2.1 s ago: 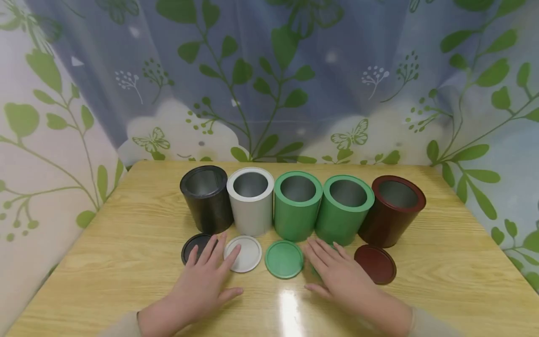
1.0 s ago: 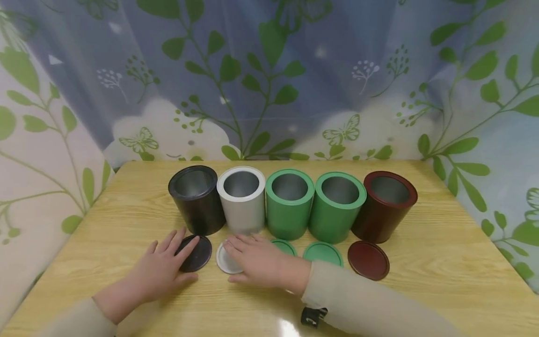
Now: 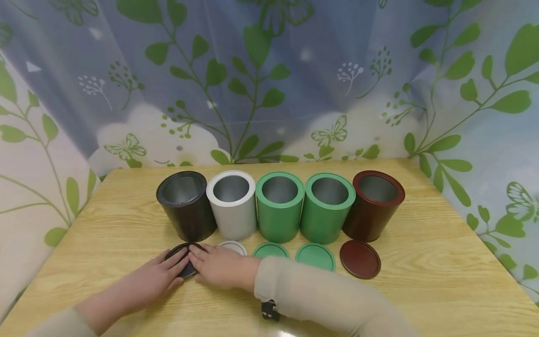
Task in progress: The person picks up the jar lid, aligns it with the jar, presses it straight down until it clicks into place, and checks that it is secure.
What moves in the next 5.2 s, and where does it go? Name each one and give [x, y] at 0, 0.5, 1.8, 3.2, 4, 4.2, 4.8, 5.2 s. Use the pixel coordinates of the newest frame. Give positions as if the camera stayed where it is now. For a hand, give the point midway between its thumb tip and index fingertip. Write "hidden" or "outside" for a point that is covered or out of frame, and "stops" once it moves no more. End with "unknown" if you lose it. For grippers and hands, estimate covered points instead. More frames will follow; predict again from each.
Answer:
black round lid: [183, 260] [179, 256] [185, 238] [182, 195] stops
left hand: [192, 263] [189, 262] [193, 245] [187, 205] [189, 199] stops
right hand: [197, 262] [196, 258] [203, 239] [195, 201] stops

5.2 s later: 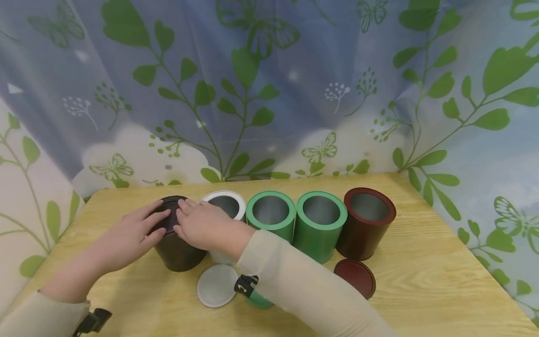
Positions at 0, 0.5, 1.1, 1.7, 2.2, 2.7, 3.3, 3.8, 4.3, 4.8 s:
left hand: [176, 217] [176, 217] [177, 218] [177, 216] [175, 215] [174, 213] [179, 242] [176, 238] [209, 277] [214, 284]
right hand: [180, 218] [180, 216] [180, 217] [178, 217] [176, 220] [196, 239] [224, 272] [230, 278] stops

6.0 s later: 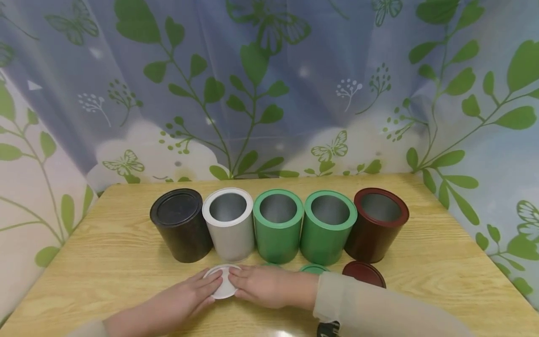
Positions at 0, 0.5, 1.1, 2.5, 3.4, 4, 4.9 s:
white round lid: [223, 281] [222, 277] [222, 269] [222, 241] [225, 230] [226, 224] [227, 213]
left hand: [223, 283] [221, 280] [221, 274] [219, 245] [222, 235] [221, 231] [223, 220]
right hand: [234, 278] [234, 275] [235, 268] [236, 243] unknown

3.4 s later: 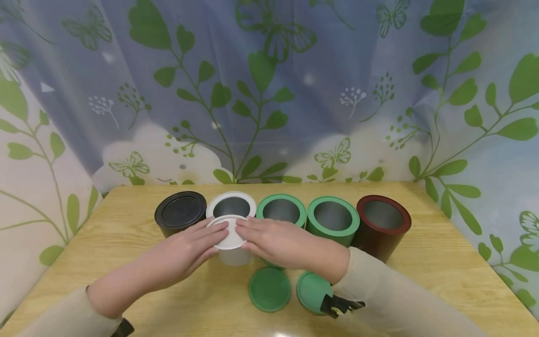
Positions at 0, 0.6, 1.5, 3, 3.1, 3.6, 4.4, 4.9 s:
white round lid: [229, 232] [229, 226] [231, 216] [233, 210] stops
left hand: [225, 238] [225, 233] [226, 222] [230, 216] stops

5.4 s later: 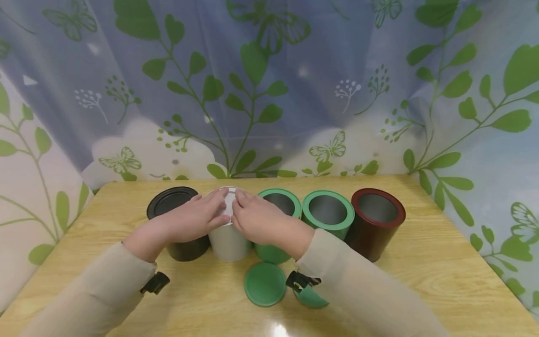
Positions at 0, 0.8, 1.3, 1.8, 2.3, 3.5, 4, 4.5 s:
left hand: [231, 204] [231, 205] [232, 207] [241, 237] [243, 254] [258, 278] [263, 286] [263, 285]
right hand: [234, 208] [233, 210] [236, 213] [255, 237] [269, 254] [276, 275] [273, 282] [275, 280]

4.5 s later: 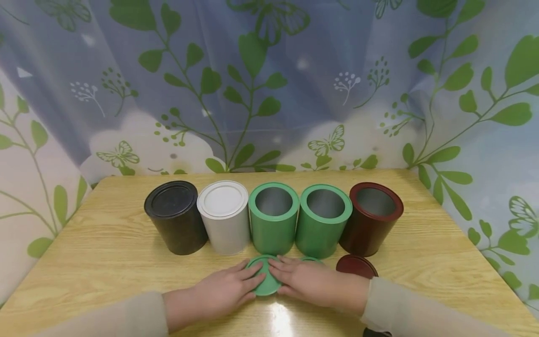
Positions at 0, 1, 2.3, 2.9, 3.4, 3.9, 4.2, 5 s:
green round lid: [264, 274] hidden [272, 251] [271, 242] [273, 228] [273, 214] [274, 208] [274, 203]

